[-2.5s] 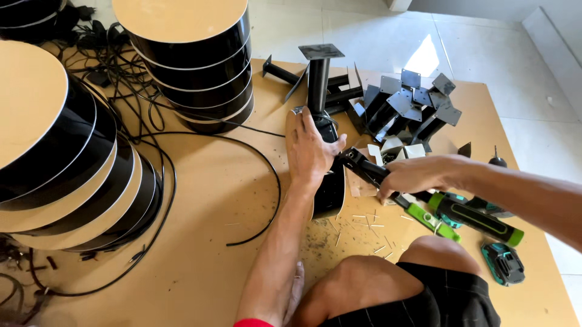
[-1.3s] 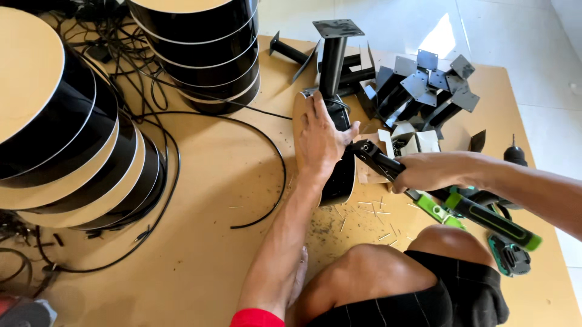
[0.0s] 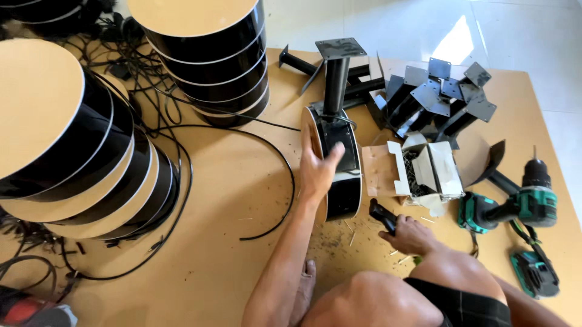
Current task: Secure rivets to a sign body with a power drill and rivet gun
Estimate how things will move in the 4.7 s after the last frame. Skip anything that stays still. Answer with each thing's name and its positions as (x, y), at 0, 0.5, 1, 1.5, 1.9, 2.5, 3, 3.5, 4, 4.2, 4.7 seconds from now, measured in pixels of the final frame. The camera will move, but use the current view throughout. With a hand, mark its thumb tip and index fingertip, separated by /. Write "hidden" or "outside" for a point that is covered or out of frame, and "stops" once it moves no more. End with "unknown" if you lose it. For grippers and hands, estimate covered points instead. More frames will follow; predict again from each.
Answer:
teal and black cordless drill: (514, 204) (514, 204) (514, 204) (514, 204) (524, 201) (446, 189) (400, 182) (383, 185) (365, 189) stops
left hand: (343, 146)/(306, 126) (345, 161)/(312, 140) (351, 173)/(315, 153) (346, 172)/(318, 152) (349, 173)/(320, 153) (347, 169)/(318, 150) (346, 171)/(317, 149) (343, 173)/(317, 149) stops
right hand: (378, 234)/(399, 226) (368, 235)/(378, 211) (358, 178)/(355, 161) (486, 216)/(506, 225) (509, 193)/(516, 198) (461, 215)/(464, 197) (426, 200)/(427, 182) (428, 201)/(421, 188) (410, 198)/(414, 191) (404, 198)/(414, 191) (402, 196)/(418, 191)

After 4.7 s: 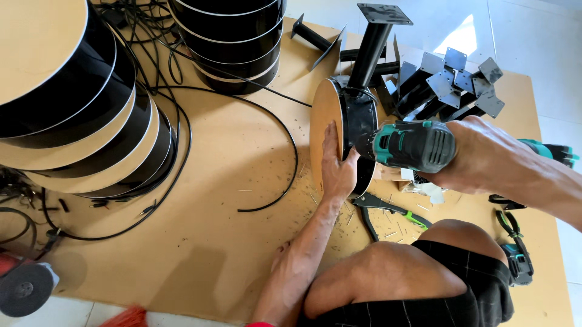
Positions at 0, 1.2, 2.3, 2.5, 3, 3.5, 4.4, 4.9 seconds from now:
teal and black cordless drill: (428, 147) (419, 143) (467, 152) (440, 135) (538, 173) (542, 194) (533, 197) (533, 197)
right hand: (426, 173)/(443, 170) (422, 172)/(439, 168) (420, 172)/(426, 163) (412, 176)/(420, 161) (501, 187)/(512, 205) (490, 196)/(503, 207) (424, 166)/(421, 162) (420, 164)/(415, 172)

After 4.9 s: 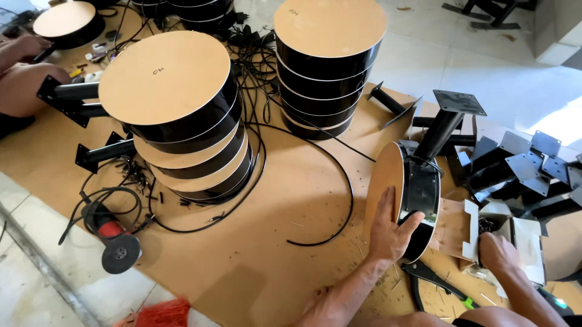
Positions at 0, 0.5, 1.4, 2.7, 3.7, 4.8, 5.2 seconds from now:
black rivet gun with green handles: (431, 285) (431, 285) (431, 285) (436, 285) (499, 274) (509, 274) (501, 272)
right hand: (490, 247)/(483, 255) (486, 244)/(486, 246) (424, 206)/(421, 201) (427, 301)/(446, 279) (463, 252)/(464, 255) (447, 247)/(451, 251) (440, 261)/(453, 251)

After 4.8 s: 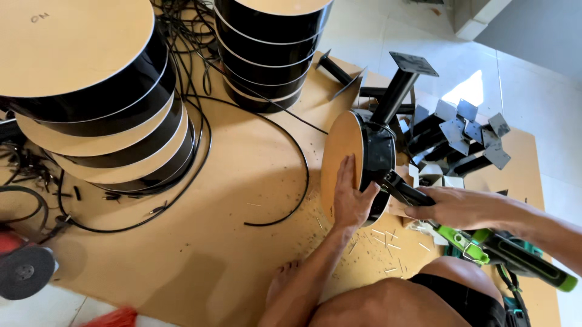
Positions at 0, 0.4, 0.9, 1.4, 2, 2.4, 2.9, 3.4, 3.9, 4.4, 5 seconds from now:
round black and tan sign body with mounting bracket: (358, 165) (360, 166) (362, 167) (362, 167) (362, 168) (363, 167) (363, 168) (365, 167) (366, 168) (371, 165) (373, 169)
black rivet gun with green handles: (455, 227) (445, 226) (436, 225) (458, 226) (427, 226) (456, 226) (446, 231) (431, 230) (473, 252) (402, 248) (408, 241)
left hand: (378, 180)/(351, 154) (377, 186)/(353, 155) (377, 188)/(354, 157) (377, 187)/(354, 157) (377, 187)/(353, 157) (374, 181)/(348, 158) (375, 181)/(350, 156) (380, 180)/(351, 158) (377, 180)/(349, 158) (382, 182)/(351, 158) (382, 196)/(353, 167)
right hand: (405, 210)/(405, 213) (396, 223)/(405, 212) (398, 218)/(409, 219) (401, 208)/(412, 218) (392, 219)/(405, 220) (408, 218)/(415, 218) (398, 217)/(396, 207) (397, 220)/(395, 215) (435, 247)/(427, 242) (375, 248)/(398, 240) (406, 170)/(419, 146)

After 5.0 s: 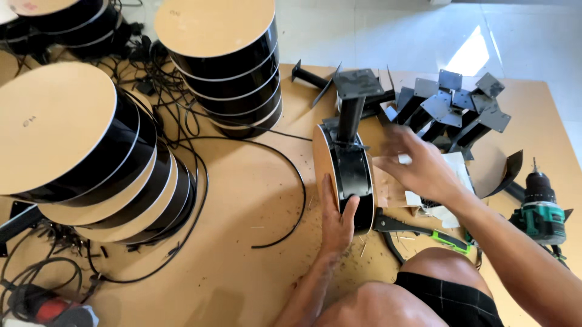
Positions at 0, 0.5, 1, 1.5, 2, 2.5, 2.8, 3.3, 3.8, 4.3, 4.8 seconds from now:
round black and tan sign body with mounting bracket: (345, 174) (332, 177) (332, 174) (352, 178) (353, 183) (353, 172) (357, 177) stops
teal and black cordless drill: (537, 216) (537, 216) (537, 216) (537, 216) (537, 216) (537, 216) (537, 216) (537, 216) (537, 216) (537, 216) (523, 220)
left hand: (357, 199)/(327, 176) (370, 249)/(368, 222) (330, 224)/(292, 188) (373, 220)/(334, 179) (374, 207)/(337, 175) (368, 194)/(331, 164) (371, 194)/(335, 167) (374, 195)/(339, 170) (381, 186)/(339, 167) (370, 186)/(339, 171) (373, 188)/(343, 171)
right hand: (373, 169)/(382, 141) (336, 155)/(341, 138) (358, 145)/(338, 118) (356, 150)/(351, 128) (361, 154)/(349, 129) (341, 119)/(355, 102) (343, 109)/(364, 99) (346, 117)/(363, 102) (348, 119)/(364, 99) (460, 214)/(458, 218) (503, 205)/(517, 215)

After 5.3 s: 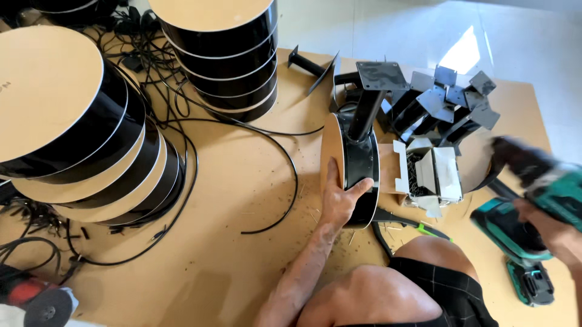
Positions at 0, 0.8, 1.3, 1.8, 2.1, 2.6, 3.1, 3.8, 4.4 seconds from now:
teal and black cordless drill: (537, 195) (414, 157) (390, 153) (388, 151) (393, 149) (390, 148) (389, 147) (387, 147) (377, 153)
right hand: (515, 198)/(519, 212) (421, 179)/(429, 165) (411, 173)/(419, 164) (407, 169)/(422, 161) (408, 169)/(414, 154) (405, 169)/(413, 154) (404, 168)/(415, 156) (405, 168)/(415, 156) (402, 174)/(403, 164)

